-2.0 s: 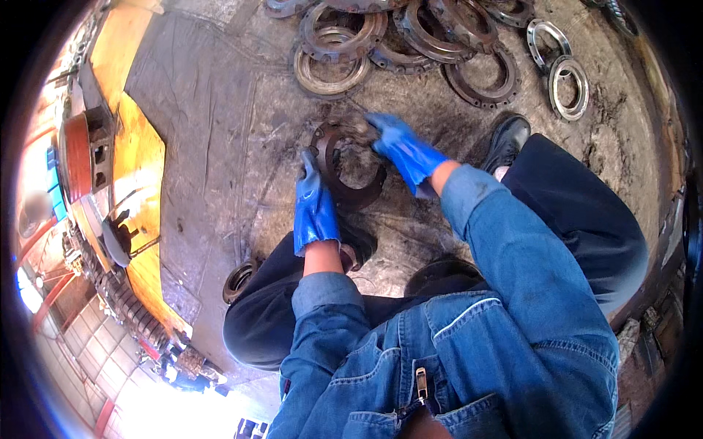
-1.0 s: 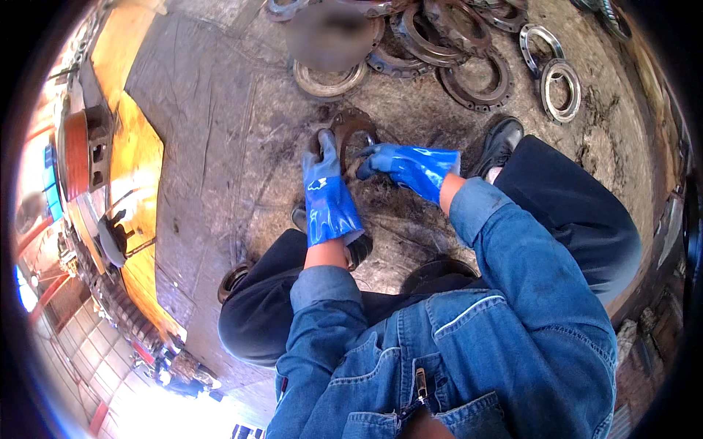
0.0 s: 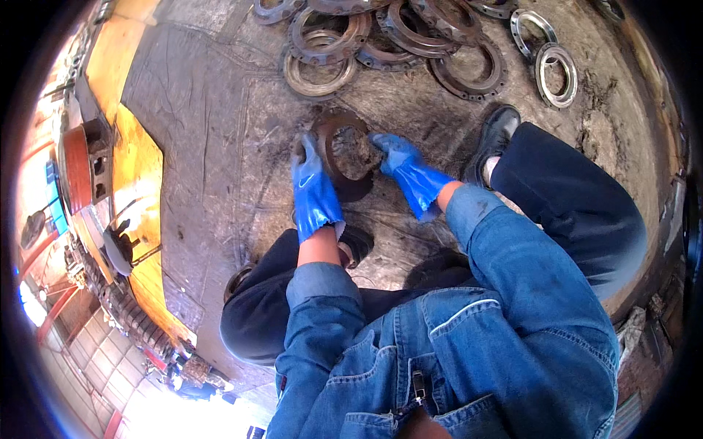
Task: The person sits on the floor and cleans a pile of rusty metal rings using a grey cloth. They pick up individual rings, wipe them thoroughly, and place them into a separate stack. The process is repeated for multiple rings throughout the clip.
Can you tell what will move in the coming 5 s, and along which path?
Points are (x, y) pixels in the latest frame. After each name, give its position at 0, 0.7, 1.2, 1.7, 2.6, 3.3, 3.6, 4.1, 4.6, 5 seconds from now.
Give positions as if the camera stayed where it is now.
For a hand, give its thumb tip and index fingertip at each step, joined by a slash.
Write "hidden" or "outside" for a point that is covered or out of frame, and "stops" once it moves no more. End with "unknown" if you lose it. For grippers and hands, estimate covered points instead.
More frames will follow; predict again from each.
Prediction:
grey fibrous cloth: (358, 151) (425, 120) (364, 157) (381, 154) (352, 150) (339, 141) (348, 155) (397, 146) (428, 73) (437, 92)
rusty metal ring: (343, 156) (365, 153) (327, 155) (339, 154) (336, 153) (334, 156) (335, 157) (352, 156) (325, 187) (214, 224)
left hand: (303, 137)/(312, 135) (367, 159)/(349, 152) (333, 158)/(320, 139) (311, 124)/(318, 126) (294, 137)/(310, 138) (287, 140)/(306, 140) (298, 135)/(310, 137) (338, 136)/(339, 141) (327, 164)/(323, 158) (221, 236)/(216, 222)
right hand: (380, 159)/(370, 141) (428, 121)/(438, 104) (371, 164)/(372, 130) (396, 156)/(385, 133) (357, 142)/(347, 143) (363, 143)/(340, 137) (371, 158)/(361, 147) (410, 154)/(396, 133) (459, 88)/(444, 35) (456, 81)/(437, 35)

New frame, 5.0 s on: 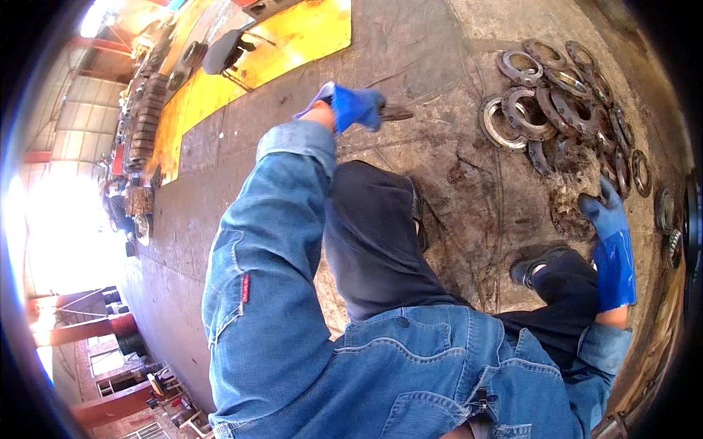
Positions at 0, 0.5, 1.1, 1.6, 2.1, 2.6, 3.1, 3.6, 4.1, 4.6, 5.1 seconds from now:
grey fibrous cloth: (573, 198) (577, 208) (600, 191) (669, 233) (675, 267) (659, 273) (670, 258) (617, 201) (489, 184) (471, 197) (492, 185)
rusty metal ring: (381, 113) (310, 171) (312, 170) hidden hidden hidden hidden hidden hidden hidden hidden
rusty metal ring: (573, 108) (573, 108) (573, 108) (573, 108) (573, 108) (584, 177) (560, 189) (479, 187) stops
left hand: (378, 123)/(380, 115) (307, 160)/(305, 161) (302, 161)/(298, 160) (343, 97)/(343, 89) (561, 165)/(572, 157) (576, 184)/(574, 181) (552, 192)/(558, 181) (480, 167)/(472, 162) (482, 155)/(474, 159) stops
right hand: (588, 199)/(594, 175) (588, 220)/(593, 203) (616, 206)/(621, 194) (678, 253)/(681, 226) (677, 294)/(680, 267) (671, 292)/(667, 279) (673, 284)/(672, 260) (620, 206)/(621, 192) (494, 202)/(491, 184) (475, 214)/(475, 195) (494, 187)/(490, 179)

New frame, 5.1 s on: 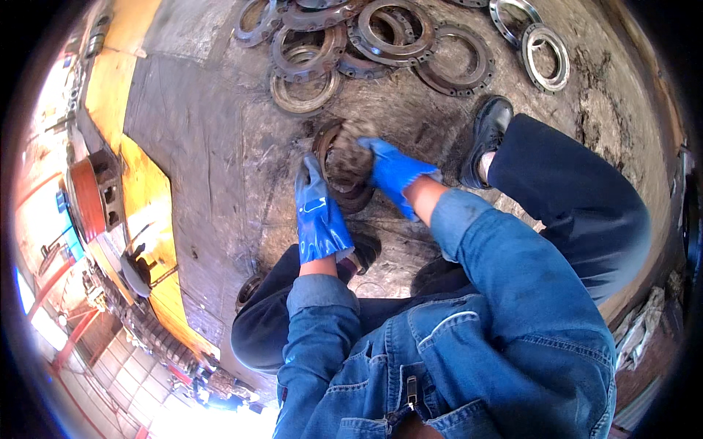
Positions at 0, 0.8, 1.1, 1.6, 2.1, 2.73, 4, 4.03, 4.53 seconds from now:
grey fibrous cloth: (351, 151) (341, 164) (347, 190) (327, 146) (358, 135) (360, 175) (302, 139) (293, 154) (373, 181)
rusty metal ring: (344, 166) (335, 171) (336, 168) (352, 160) (343, 174) (343, 162) (324, 177) (319, 182) (335, 162)
left hand: (304, 160)/(310, 159) (300, 153)/(311, 154) (300, 155)/(307, 153) (291, 157)/(316, 140) (310, 156)/(316, 155) (322, 143)/(325, 144) (290, 145)/(311, 128) (284, 152)/(301, 132) (285, 151)/(307, 144)
right hand: (354, 152)/(344, 149) (367, 163)/(350, 156) (355, 193)/(346, 182) (317, 173)/(312, 155) (367, 152)/(364, 126) (382, 191)/(377, 182) (313, 161)/(315, 137) (304, 169)/(307, 145) (389, 193)/(384, 168)

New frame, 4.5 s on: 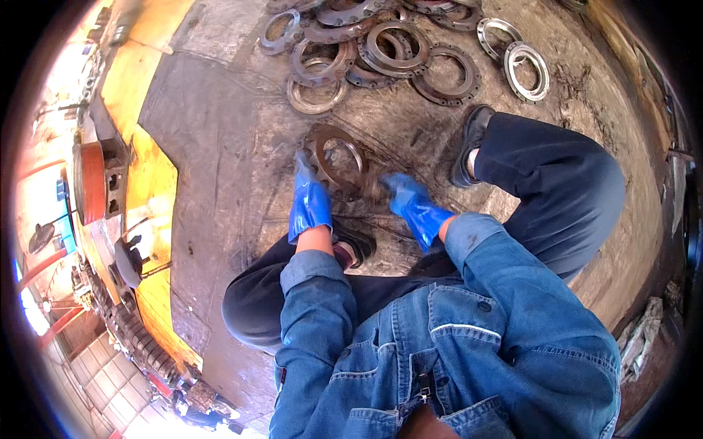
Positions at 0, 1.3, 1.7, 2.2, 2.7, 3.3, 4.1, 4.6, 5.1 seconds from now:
grey fibrous cloth: (368, 184) (325, 159) (331, 158) (351, 170) (424, 55) (442, 68) (438, 48) (467, 19) (451, 25)
rusty metal ring: (336, 161) (329, 171) (330, 172) (328, 163) (336, 167) (200, 237) (304, 337) (298, 325) (291, 334)
left hand: (294, 149)/(312, 148) (299, 158)/(302, 160) (299, 160)/(304, 162) (308, 148)/(309, 153) (315, 157)/(312, 164) (191, 231)/(190, 225) (309, 339)/(303, 336) (301, 327)/(290, 326) (280, 340)/(275, 345)
right hand: (382, 196)/(379, 174) (331, 168)/(327, 159) (343, 161)/(336, 161) (352, 157)/(346, 159) (444, 50)/(438, 18) (442, 27)/(439, 9) (458, 21)/(448, 20) outside outside

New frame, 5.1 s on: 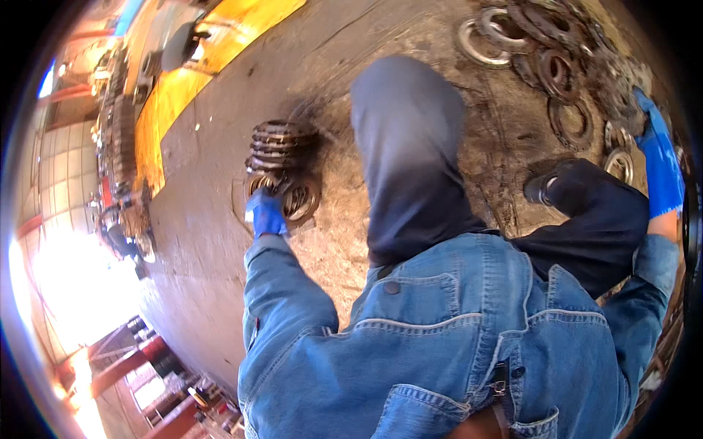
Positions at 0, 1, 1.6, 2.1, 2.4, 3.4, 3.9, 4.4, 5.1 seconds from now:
grey fibrous cloth: (617, 99) (670, 127) (669, 147) (652, 111) (621, 85) (460, 117) (482, 98) (456, 105) (471, 116)
rusty metal ring with shiny rim: (558, 76) (558, 76) (557, 78) (560, 85) (492, 101) (491, 93) (474, 99) (464, 95) (476, 100)
left hand: (280, 195)/(270, 196) (492, 61)/(485, 43) (541, 86)/(547, 85) (549, 97)/(548, 82) (498, 86)/(487, 81) (478, 77)/(470, 82) (453, 74)/(451, 78) (441, 66)/(438, 70) (458, 69)/(454, 74)

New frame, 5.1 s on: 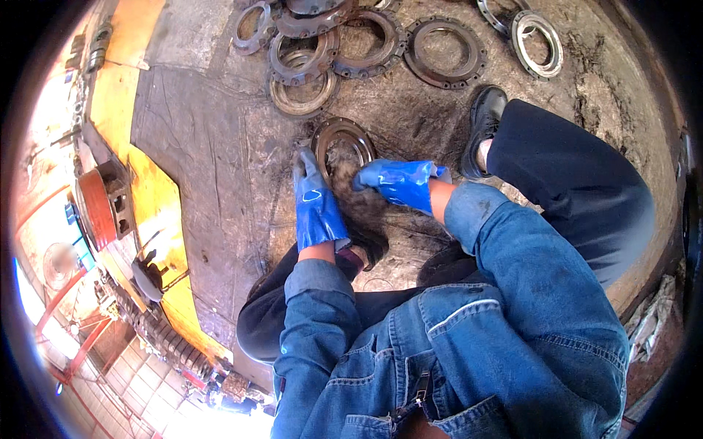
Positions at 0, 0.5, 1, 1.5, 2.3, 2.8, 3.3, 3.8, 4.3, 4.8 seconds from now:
grey fibrous cloth: (351, 181) (383, 118) (370, 146) (315, 150) (390, 143) (301, 162) (363, 167) (294, 149) (397, 160) (442, 49)
rusty metal ring with shiny rim: (343, 160) (354, 163) (353, 167) (337, 175) (339, 168) (335, 180) (334, 171) (340, 175) (351, 170) (274, 176)
left hand: (303, 150)/(309, 146) (355, 153)/(336, 148) (348, 165)/(318, 138) (305, 151)/(326, 128) (285, 156)/(311, 142) (280, 168)/(304, 159) (289, 161)/(309, 155) (284, 161)/(299, 146) (321, 143)/(339, 140) (250, 174)/(253, 169)
right hand: (373, 188)/(359, 183) (399, 101)/(387, 100) (376, 150)/(375, 117) (327, 156)/(309, 130) (404, 152)/(399, 127) (315, 152)/(298, 140) (372, 179)/(368, 167) (305, 167)/(299, 147) (405, 169)/(385, 135) (483, 55)/(454, 6)

